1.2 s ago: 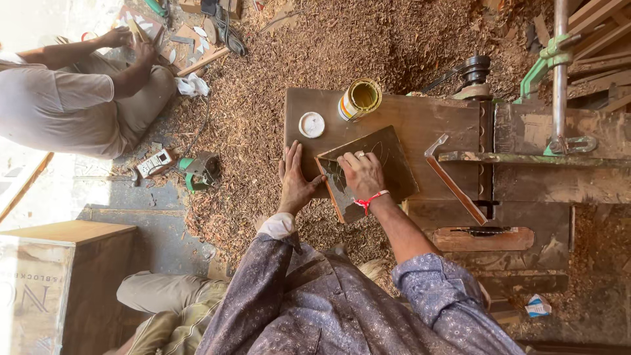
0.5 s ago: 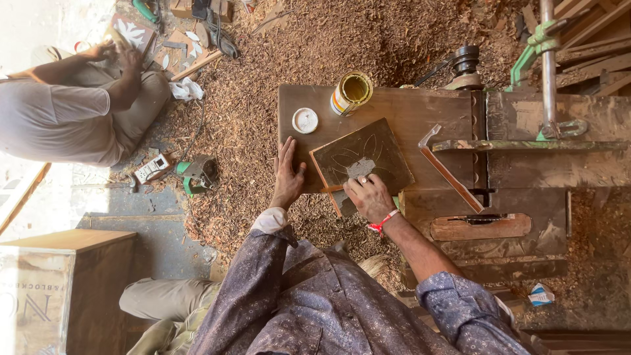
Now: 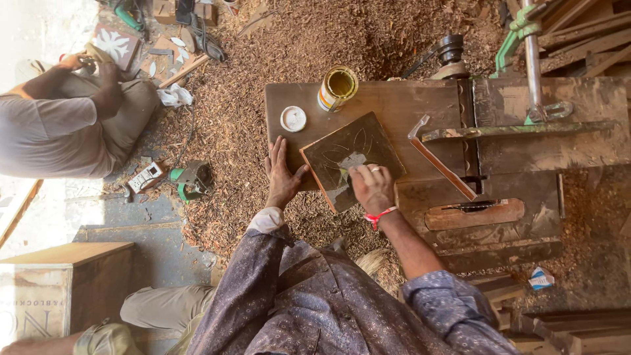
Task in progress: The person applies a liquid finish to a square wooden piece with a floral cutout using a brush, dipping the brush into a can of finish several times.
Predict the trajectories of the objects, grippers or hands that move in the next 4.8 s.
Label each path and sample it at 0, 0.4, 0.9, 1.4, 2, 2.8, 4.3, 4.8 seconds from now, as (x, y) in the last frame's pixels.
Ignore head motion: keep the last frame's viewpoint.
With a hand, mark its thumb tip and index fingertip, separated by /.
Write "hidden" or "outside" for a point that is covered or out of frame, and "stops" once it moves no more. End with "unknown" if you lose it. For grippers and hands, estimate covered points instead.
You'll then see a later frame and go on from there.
flat dark spreader blade: (348, 178) (363, 162) (382, 143) (350, 157) (329, 192) (379, 146) (323, 200) (380, 133)
right hand: (355, 177)/(352, 170) (363, 187)/(363, 184) (385, 156)/(386, 153) (357, 173)/(359, 166) (341, 195)/(339, 185) (384, 158)/(387, 157) (336, 225)/(331, 210) (388, 143)/(387, 143)

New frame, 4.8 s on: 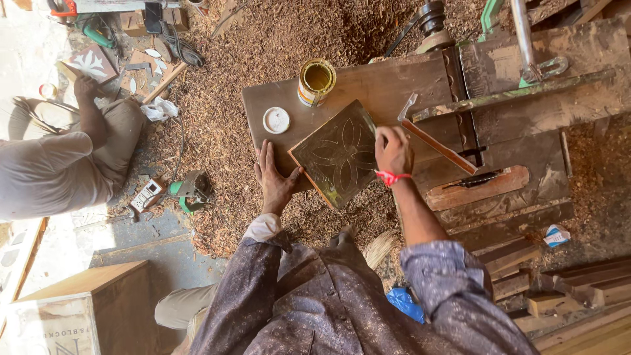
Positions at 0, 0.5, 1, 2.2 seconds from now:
flat dark spreader blade: (370, 124) (359, 116) (344, 128) (323, 165)
right hand: (379, 134)/(378, 134) (363, 129)/(364, 124) (351, 135)/(351, 131) (332, 179)/(331, 178)

